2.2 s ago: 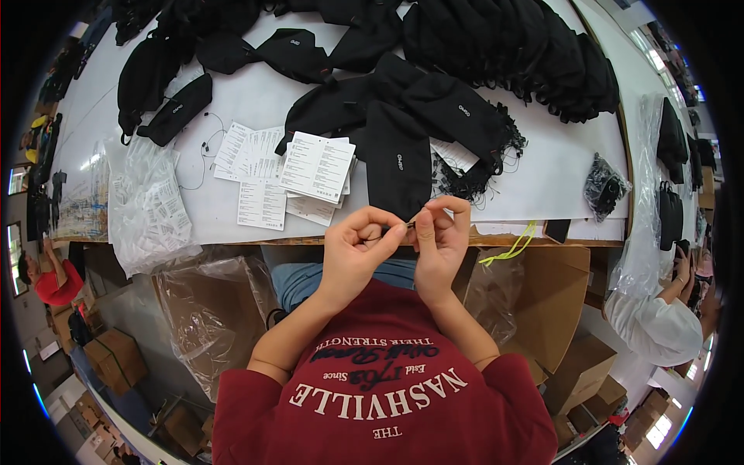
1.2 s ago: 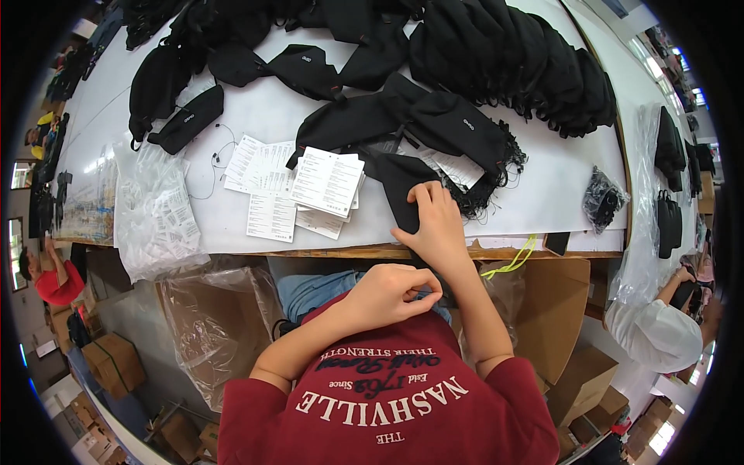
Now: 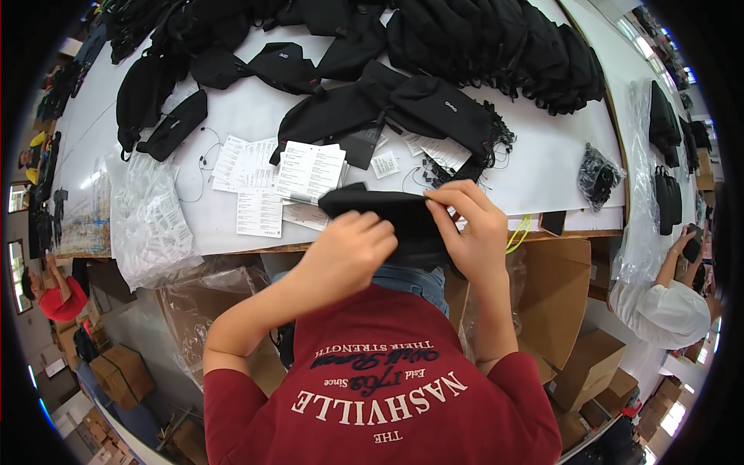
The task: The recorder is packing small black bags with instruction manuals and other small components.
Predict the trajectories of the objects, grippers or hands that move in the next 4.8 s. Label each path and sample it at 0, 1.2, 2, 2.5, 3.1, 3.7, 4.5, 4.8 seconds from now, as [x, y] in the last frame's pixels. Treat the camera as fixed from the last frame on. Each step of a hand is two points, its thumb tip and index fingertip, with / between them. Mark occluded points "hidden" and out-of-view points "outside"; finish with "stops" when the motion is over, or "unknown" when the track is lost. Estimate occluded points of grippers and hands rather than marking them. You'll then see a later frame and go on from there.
black zippered pouch: [398, 221] [333, 242] [370, 273] [389, 258] [379, 265] [404, 250] [416, 200] [354, 176]
black and white instruction tag: hidden [507, 196] [460, 180] [399, 225] hidden hidden hidden hidden
left hand: [374, 256]/[383, 244] [324, 263]/[314, 253] [356, 293]/[346, 282] [376, 281]/[372, 264] [409, 190]/[393, 173] [387, 171]/[386, 152] [402, 190]/[386, 147] [342, 203]/[353, 166]
right hand: [432, 208]/[430, 198] [502, 198]/[503, 193] [477, 176]/[464, 178] [418, 234]/[416, 233] [406, 288]/[420, 277] [432, 278]/[446, 267] [445, 234]/[458, 225] [400, 229]/[411, 213]

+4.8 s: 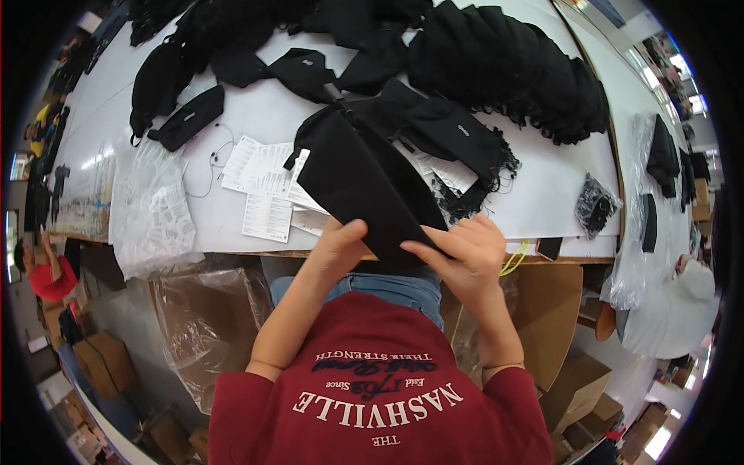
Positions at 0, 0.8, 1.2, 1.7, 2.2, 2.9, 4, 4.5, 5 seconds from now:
black zippered pouch: [370, 188] [402, 234] [387, 220] [348, 189] [369, 203] [397, 250] [538, 180] stops
black and white instruction tag: [299, 186] [299, 186] [299, 186] [299, 186] [299, 186] [299, 186] [320, 181] stops
black tag string: hidden hidden hidden hidden hidden hidden hidden [544, 171] [546, 156]
left hand: [356, 213]/[367, 178] [401, 242]/[405, 212] [387, 217]/[389, 198] [339, 186]/[352, 179] [337, 196]/[360, 180] [356, 260]/[355, 226] [304, 183]/[280, 161] [302, 180]/[285, 157] [310, 183]/[284, 159]
right hand: [409, 243]/[421, 228] [456, 174]/[460, 165] [426, 202]/[432, 198] [382, 262]/[388, 255] [407, 254]/[387, 225] [458, 263]/[461, 239] [492, 219]/[496, 216] [553, 176]/[550, 172] [551, 158]/[555, 141]

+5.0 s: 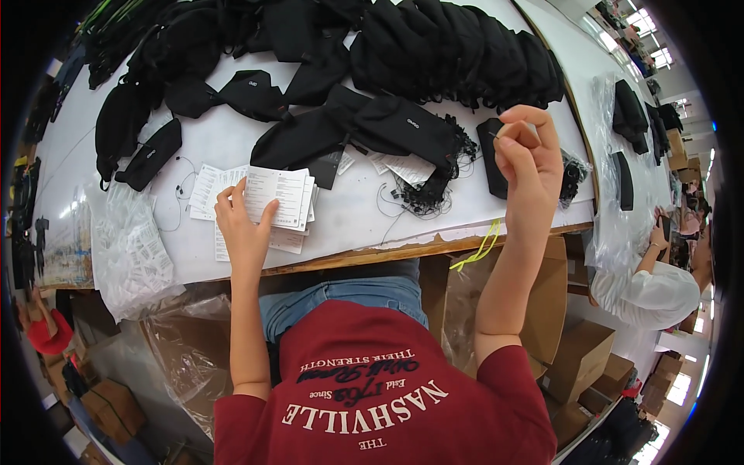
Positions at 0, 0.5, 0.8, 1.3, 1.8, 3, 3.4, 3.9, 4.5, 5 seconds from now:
black zippered pouch: [406, 128] [406, 128] [406, 128] [406, 128] [406, 128] [406, 132] [404, 150] [400, 157] stops
black and white instruction tag: [277, 198] [309, 230] [331, 237] [333, 244] [360, 255] [465, 239] [426, 232] [424, 244] [394, 230] [398, 232]
black tag string: [493, 135] [404, 208] [359, 228] [362, 222] [381, 230] [458, 219] [418, 209] hidden hidden [384, 210]
left hand: [272, 201]/[243, 182] [307, 228]/[289, 205] [349, 250]/[337, 219] [344, 241]/[344, 227] [350, 222]/[367, 230] [430, 184]/[440, 179] [409, 209]/[406, 200] [399, 217]/[402, 215] [388, 222]/[392, 212] [368, 203]/[370, 202]
right hand: [499, 136]/[500, 117] [417, 195]/[427, 145] [366, 232]/[372, 185] [363, 231]/[366, 196] [387, 234]/[389, 231] [466, 222]/[460, 222] [422, 211]/[422, 211] [414, 220]/[411, 219] [405, 228]/[405, 221] [409, 223]/[411, 215]

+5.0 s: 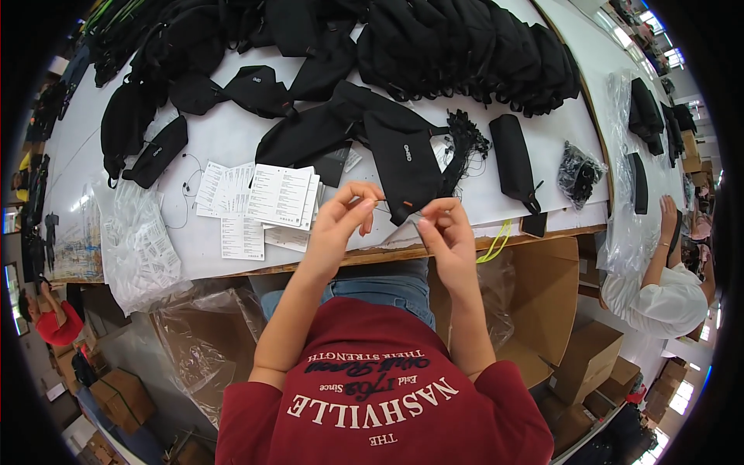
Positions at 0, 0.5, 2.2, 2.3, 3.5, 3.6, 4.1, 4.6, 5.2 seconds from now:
black zippered pouch: [403, 159] [397, 160] [377, 211] [376, 215] [337, 234] [315, 233] [323, 305] [329, 309] [330, 281]
black and white instruction tag: [403, 234] [392, 238] [378, 260] [378, 259] [428, 253] [432, 252] [460, 221] [392, 239] [424, 208]
black tag string: [389, 210] [406, 220] hidden hidden hidden [392, 205] [408, 246] hidden hidden
left hand: [372, 203]/[375, 202] [387, 224]/[389, 219] [360, 231]/[371, 211] [355, 236]/[369, 218] [321, 266]/[305, 258] [307, 261]/[291, 253] [319, 325]/[304, 313] [331, 328]/[340, 292] [315, 297]/[304, 286]
right hand: [416, 224]/[418, 215] [423, 224]/[420, 213] [421, 219]/[420, 211] [422, 219]/[421, 210] [392, 262]/[387, 223] [420, 264]/[402, 218] [452, 229]/[454, 223] [401, 213]/[378, 226] [415, 204]/[411, 211]

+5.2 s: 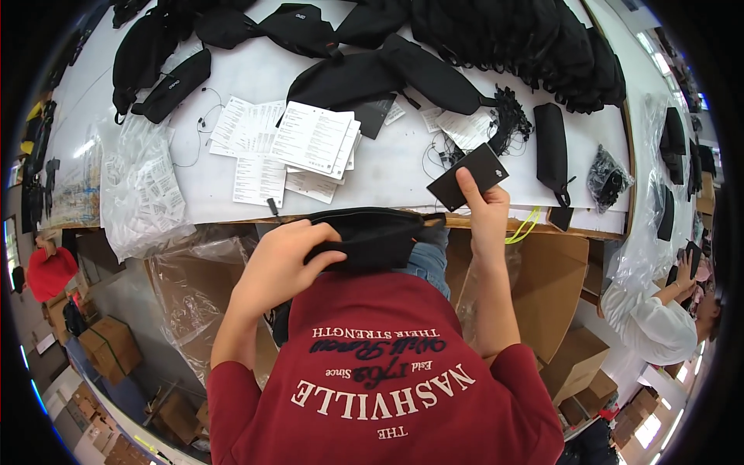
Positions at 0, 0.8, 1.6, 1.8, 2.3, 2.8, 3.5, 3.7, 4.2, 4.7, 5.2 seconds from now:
black zippered pouch: [363, 238] [389, 240] [417, 170] [375, 164] [365, 163] [410, 198] [367, 165] [388, 193] [403, 198] [398, 196] [394, 197]
small white sachet: [430, 120] [434, 126] [431, 179] hidden hidden hidden hidden hidden hidden hidden hidden
left hand: [338, 255]/[327, 242] [433, 138]/[424, 119] [406, 165]/[381, 98] [378, 204]/[380, 148] [372, 177]/[370, 147] [415, 209]/[420, 179] [372, 184]/[378, 152] [396, 215]/[396, 159] [404, 223]/[406, 184] [396, 219]/[398, 186] [394, 216]/[395, 187]
right hand: [460, 171]/[453, 177] [419, 271]/[431, 260] [456, 226]/[461, 205] [415, 222]/[425, 204] [459, 191]/[469, 171] [469, 174]/[474, 166] [448, 225]/[452, 184] [456, 197]/[458, 148] [475, 170]/[472, 157] [475, 180]/[471, 163] [476, 177]/[466, 165]

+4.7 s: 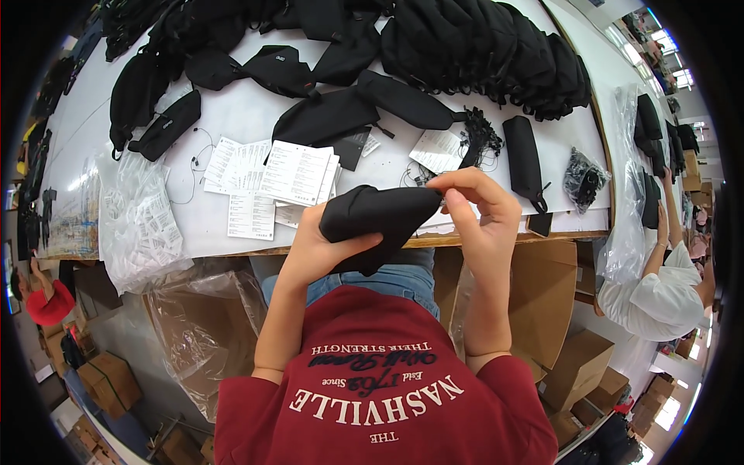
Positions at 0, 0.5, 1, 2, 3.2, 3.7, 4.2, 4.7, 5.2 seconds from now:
black zippered pouch: [378, 221] [374, 222] [369, 220] [387, 223] [518, 157] stops
black and white instruction tag: [295, 172] [295, 172] [295, 172] [295, 172] [298, 174] [283, 179] [302, 201] [353, 225] [357, 223]
black tag string: hidden hidden hidden hidden hidden [417, 216] [479, 167] [384, 212] [381, 211]
left hand: [377, 242]/[376, 212] [374, 239]/[373, 212] [377, 238]/[376, 204] [336, 219]/[337, 186] [294, 187]/[259, 165] [277, 187]/[268, 183] [328, 215]/[296, 178] [362, 227]/[357, 215] [363, 230]/[366, 205]
right hand: [442, 197]/[436, 183] [442, 195]/[432, 185] [471, 171]/[454, 182] [450, 223]/[445, 192] [470, 209]/[466, 197] [423, 226]/[425, 217] [502, 142]/[497, 144] [388, 220]/[392, 217] [384, 222]/[389, 216]

